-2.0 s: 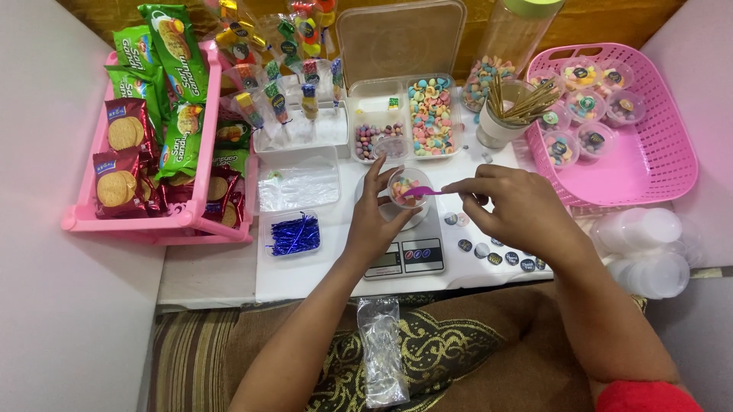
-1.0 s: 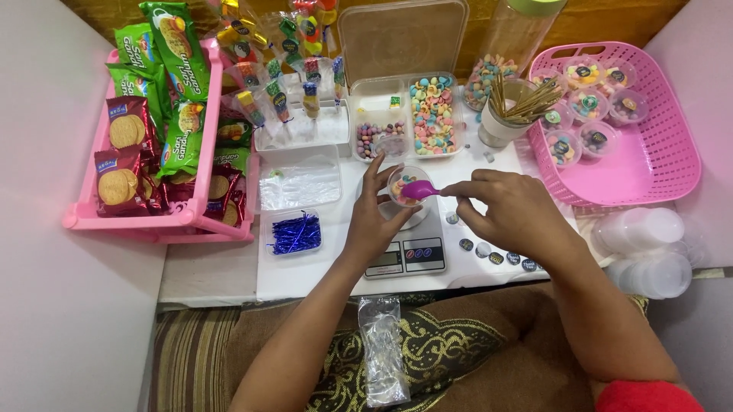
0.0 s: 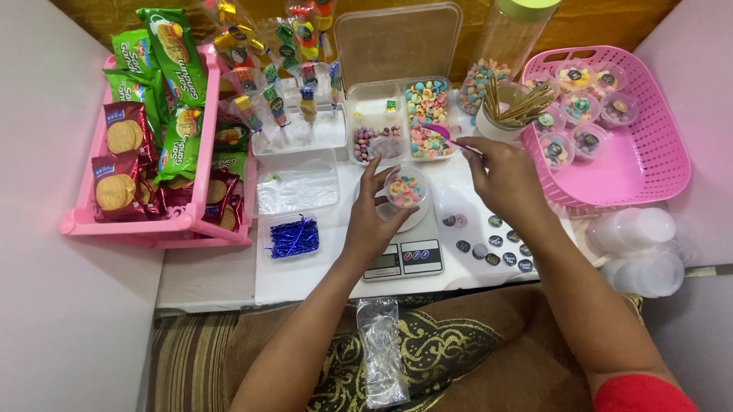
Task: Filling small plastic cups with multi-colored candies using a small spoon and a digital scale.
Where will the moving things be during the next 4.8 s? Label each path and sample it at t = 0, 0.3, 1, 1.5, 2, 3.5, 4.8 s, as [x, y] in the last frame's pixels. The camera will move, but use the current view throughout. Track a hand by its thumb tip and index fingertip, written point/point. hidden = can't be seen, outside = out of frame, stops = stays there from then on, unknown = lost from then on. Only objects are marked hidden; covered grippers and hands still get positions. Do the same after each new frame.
small purple plastic spoon: [443, 134] [429, 146] [436, 113] [442, 137] [430, 139] [440, 142] [444, 137]
right hand: [468, 156]/[456, 144] [449, 156]/[440, 151] [453, 135]/[441, 123] [464, 145]/[455, 144] [450, 154]/[441, 146] [461, 156]/[453, 150] [472, 148]/[461, 143]

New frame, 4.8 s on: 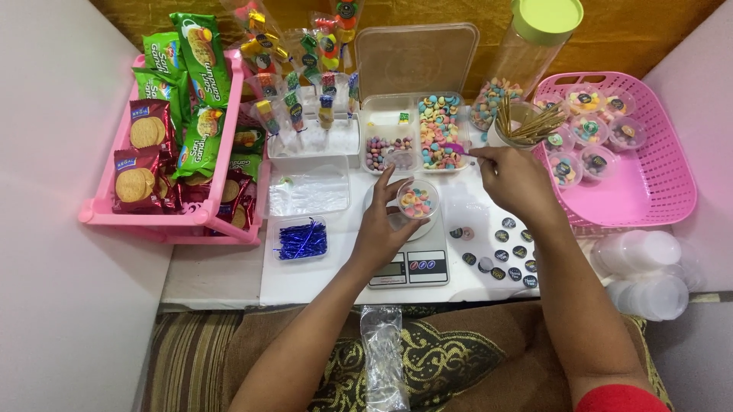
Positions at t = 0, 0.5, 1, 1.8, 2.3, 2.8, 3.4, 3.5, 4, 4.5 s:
small purple plastic spoon: [457, 150] [445, 154] [425, 128] [450, 156] [448, 146] [446, 122] [451, 152] [452, 155] [452, 143] [451, 132]
right hand: [484, 162]/[473, 156] [465, 171]/[455, 164] [448, 156]/[435, 141] [473, 170]/[461, 164] [466, 162]/[457, 157] [465, 147]/[452, 135] [475, 172]/[464, 162] [474, 177]/[464, 170] [470, 169]/[462, 155] [469, 159]/[461, 145]

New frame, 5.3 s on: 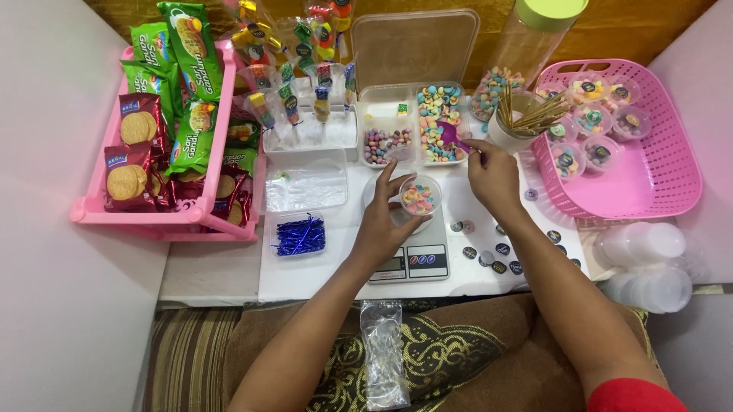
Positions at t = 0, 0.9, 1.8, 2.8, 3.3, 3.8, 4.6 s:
small purple plastic spoon: [451, 136] [449, 137] [454, 141] [450, 182] [451, 182] [440, 191] [436, 194]
right hand: [475, 154]/[462, 145] [473, 154]/[459, 145] [495, 152]/[478, 142] [495, 184]/[472, 178] [499, 183]/[476, 177] [486, 194]/[469, 188] [478, 197]/[461, 193]

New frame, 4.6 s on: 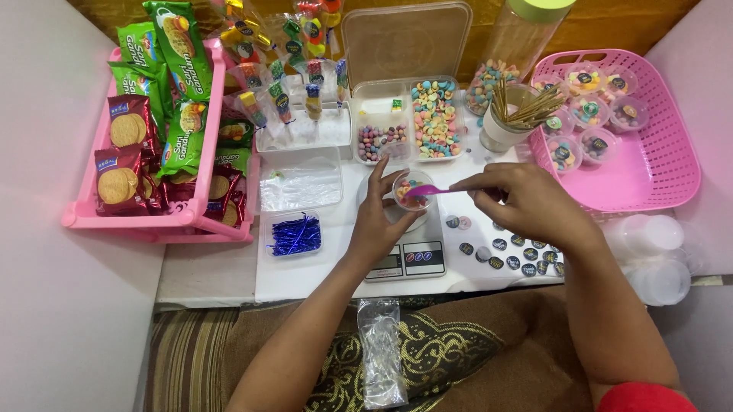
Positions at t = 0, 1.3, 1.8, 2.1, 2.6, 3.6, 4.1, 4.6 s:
small purple plastic spoon: [429, 191] [448, 135] [450, 139] [451, 136] [455, 128] [447, 137] [444, 176] [442, 178]
right hand: [472, 193]/[455, 189] [467, 153]/[459, 144] [473, 153]/[459, 145] [473, 147]/[459, 137] [480, 148]/[466, 136] [484, 149]/[466, 137] [490, 176]/[467, 170] [487, 178]/[466, 173]

